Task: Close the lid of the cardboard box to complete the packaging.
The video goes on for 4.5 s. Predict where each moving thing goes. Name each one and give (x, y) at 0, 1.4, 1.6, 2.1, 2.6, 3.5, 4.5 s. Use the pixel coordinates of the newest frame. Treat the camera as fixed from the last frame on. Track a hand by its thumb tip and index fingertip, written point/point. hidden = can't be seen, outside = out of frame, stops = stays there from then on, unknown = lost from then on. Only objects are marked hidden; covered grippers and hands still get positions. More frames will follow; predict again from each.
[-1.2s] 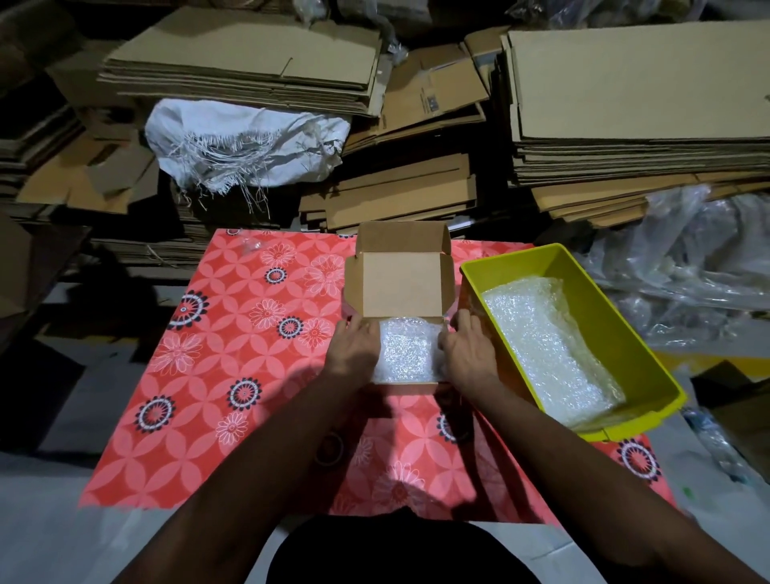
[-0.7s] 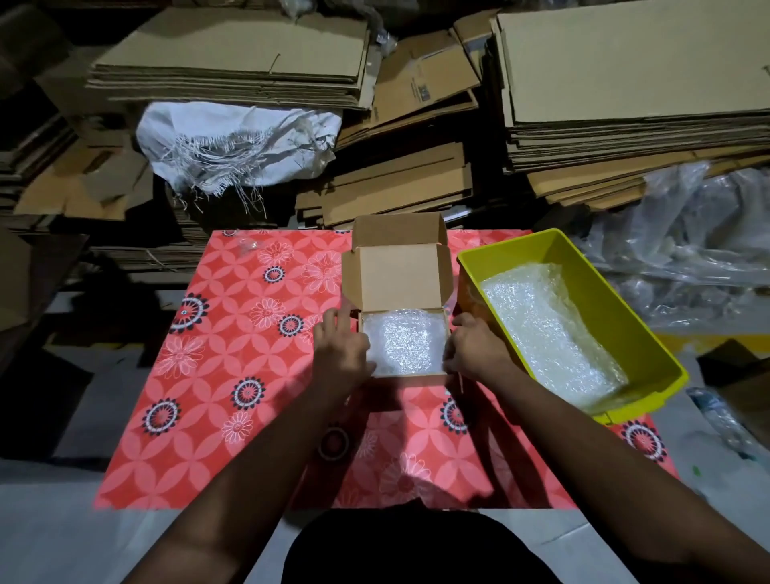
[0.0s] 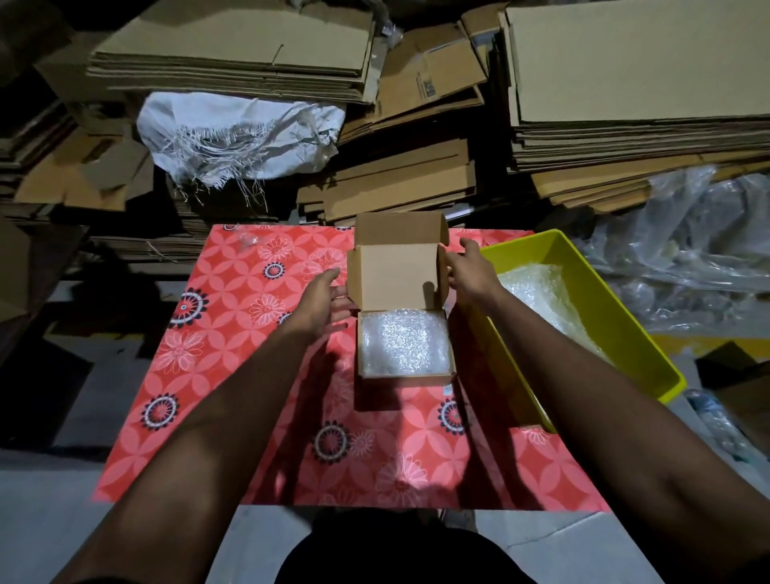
small brown cardboard box: (402, 306) (409, 364) (409, 366) (404, 352) stops
left hand: (341, 271)/(358, 293) (349, 347)/(369, 348) (363, 358)/(375, 355) (361, 335)/(365, 329) (364, 372)/(362, 325) (364, 365)/(363, 316) (365, 362)/(357, 329)
right hand: (442, 253)/(459, 241) (448, 412)/(449, 351) (446, 419)/(447, 355) (444, 327)/(443, 323) (450, 306)/(456, 327) (454, 322)/(448, 316) (456, 342)/(450, 328)

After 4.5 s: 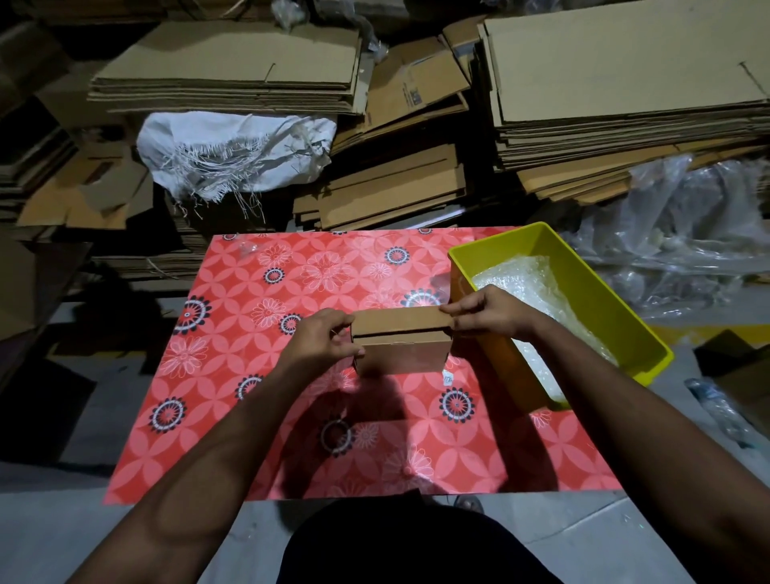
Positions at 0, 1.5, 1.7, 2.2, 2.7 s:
small brown cardboard box: (402, 340) (390, 330) (390, 330) (394, 324) (394, 323)
left hand: (365, 353)/(357, 323) (364, 385)/(366, 339) (364, 376)/(365, 339) (378, 360)/(383, 330) (375, 387)/(368, 349)
right hand: (452, 330)/(446, 318) (403, 387)/(409, 328) (405, 385)/(408, 326) (505, 329)/(503, 294) (428, 370)/(426, 350)

